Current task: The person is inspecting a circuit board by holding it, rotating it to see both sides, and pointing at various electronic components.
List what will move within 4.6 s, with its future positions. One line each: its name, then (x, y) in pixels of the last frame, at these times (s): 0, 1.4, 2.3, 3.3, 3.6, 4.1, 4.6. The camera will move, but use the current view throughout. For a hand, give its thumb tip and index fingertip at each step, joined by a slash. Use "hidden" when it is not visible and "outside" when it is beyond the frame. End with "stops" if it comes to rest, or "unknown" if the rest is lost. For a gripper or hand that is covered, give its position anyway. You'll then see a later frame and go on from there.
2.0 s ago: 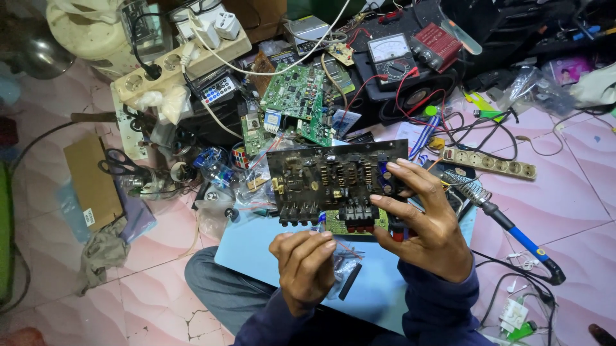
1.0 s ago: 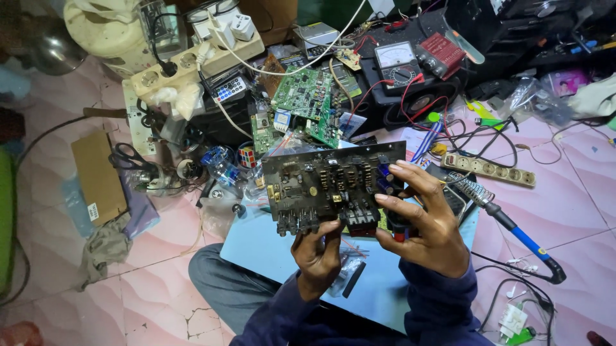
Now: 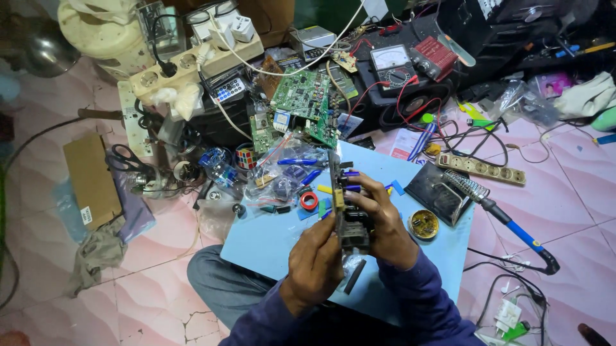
green rectangular circuit board with audio connectors: (342, 202) (334, 206) (338, 201) (346, 203) (347, 201) (350, 199) (355, 195)
left hand: (342, 241)/(344, 230) (324, 223)/(322, 210) (332, 201)/(332, 198) (337, 202)/(337, 200) (338, 201)/(340, 198) (346, 194)/(345, 192) (349, 190)/(350, 188)
right hand: (338, 230)/(347, 195) (374, 230)/(334, 224) (360, 210)/(350, 203) (365, 202)/(361, 193) (365, 201)/(356, 178) (375, 189)/(369, 174) (380, 184)/(377, 170)

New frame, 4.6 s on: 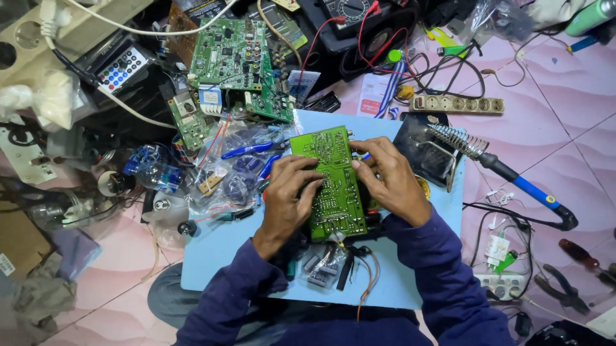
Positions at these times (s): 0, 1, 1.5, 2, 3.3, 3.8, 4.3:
left hand: (321, 179)/(321, 175) (329, 181)/(331, 178) (330, 184)/(332, 180) (332, 185)/(334, 181) (334, 181)/(334, 178) stops
right hand: (358, 162)/(351, 144) (344, 184)/(339, 171) (343, 184)/(340, 177) (343, 183)/(339, 182) (347, 189)/(339, 160) stops

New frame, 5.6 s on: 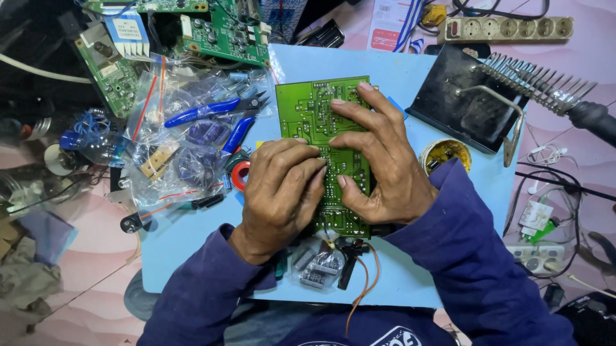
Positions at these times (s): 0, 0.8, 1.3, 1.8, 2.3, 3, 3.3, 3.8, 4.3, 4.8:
left hand: (322, 169)/(320, 161) (323, 169)/(321, 161) (324, 166)/(322, 158) (324, 168)/(320, 161) (321, 167)/(318, 161) (322, 163)/(319, 161) (319, 161)/(319, 162) (319, 160)/(319, 161) (317, 163)/(318, 158) (321, 174)/(321, 174)
right hand: (340, 174)/(334, 143) (341, 174)/(335, 152) (343, 171)/(336, 152) (342, 172)/(334, 153) (342, 172)/(335, 153) (342, 172)/(336, 153) (342, 171)/(337, 154) (342, 172)/(335, 153) (342, 170)/(335, 153) (341, 174)/(341, 169)

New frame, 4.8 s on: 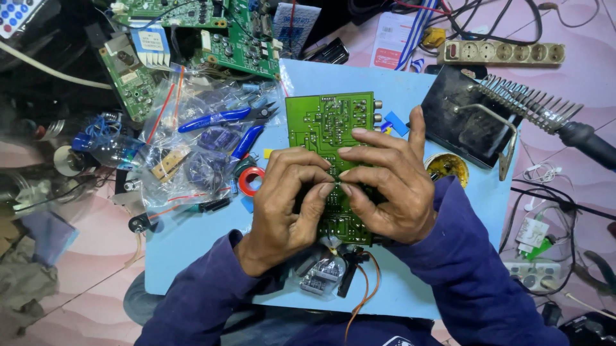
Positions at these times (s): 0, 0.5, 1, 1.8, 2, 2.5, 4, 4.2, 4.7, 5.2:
left hand: (327, 184)/(326, 184) (327, 186)/(326, 184) (326, 183)/(326, 177) (327, 175)/(326, 168) stops
right hand: (345, 184)/(345, 179) (343, 185)/(341, 180) (362, 168)/(358, 156) (374, 151)/(370, 128) (374, 151)/(369, 128) (374, 153)/(369, 131) (337, 167)/(369, 114) (339, 168)/(373, 113) (345, 165)/(373, 112) (348, 164)/(376, 112)

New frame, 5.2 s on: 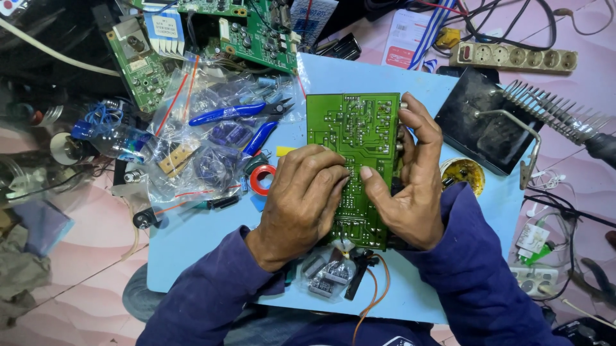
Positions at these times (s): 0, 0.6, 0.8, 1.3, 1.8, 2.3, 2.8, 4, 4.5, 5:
green rectangular circuit board with audio connectors: (351, 171) (349, 171) (349, 171) (350, 171) (349, 171) (350, 171) (349, 171) (349, 174) (349, 184) (351, 187)
left hand: (345, 176)/(344, 170) (345, 176)/(344, 172) (345, 175)/(343, 172) (345, 176)/(342, 171) (344, 175)/(341, 173) (344, 175)/(342, 172) (345, 176)/(342, 172) (343, 178)/(340, 172) (277, 213)/(267, 201) (259, 220)/(266, 213)
right hand: (368, 167)/(402, 115) (358, 172)/(402, 116) (359, 172)/(403, 114) (358, 173)/(402, 114) (357, 172)/(400, 114) (367, 167)/(401, 113) (365, 168)/(400, 114) (354, 172)/(399, 113) (355, 176)/(398, 118) (353, 182)/(400, 116)

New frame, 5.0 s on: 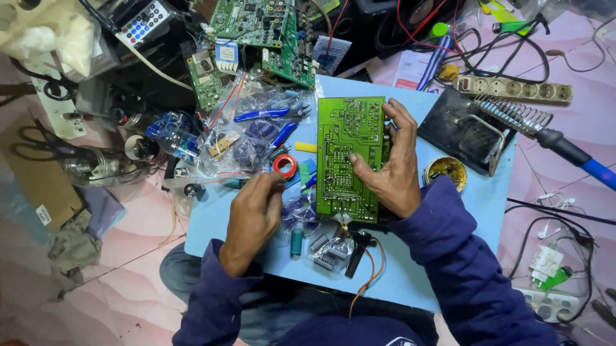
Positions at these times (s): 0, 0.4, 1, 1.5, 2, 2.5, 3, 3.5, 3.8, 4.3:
green rectangular circuit board with audio connectors: (349, 161) (350, 162) (350, 163) (347, 163) (350, 155) (349, 151) stops
left hand: (278, 191)/(284, 183) (289, 201)/(303, 189) (293, 203)/(310, 192) (302, 191)/(303, 187) (338, 141)/(346, 131) (339, 157)/(342, 153) (344, 157)/(343, 157) (348, 161)/(345, 158) (346, 163)/(344, 158) (341, 159)/(338, 154)
right hand: (352, 157)/(386, 106) (352, 159)/(385, 108) (352, 160)/(385, 109) (350, 160)/(384, 110) (353, 156)/(385, 105) (352, 153)/(384, 104) (352, 152)/(384, 103) (403, 142)/(431, 108) (506, 191)/(507, 179) (570, 176)/(579, 167)

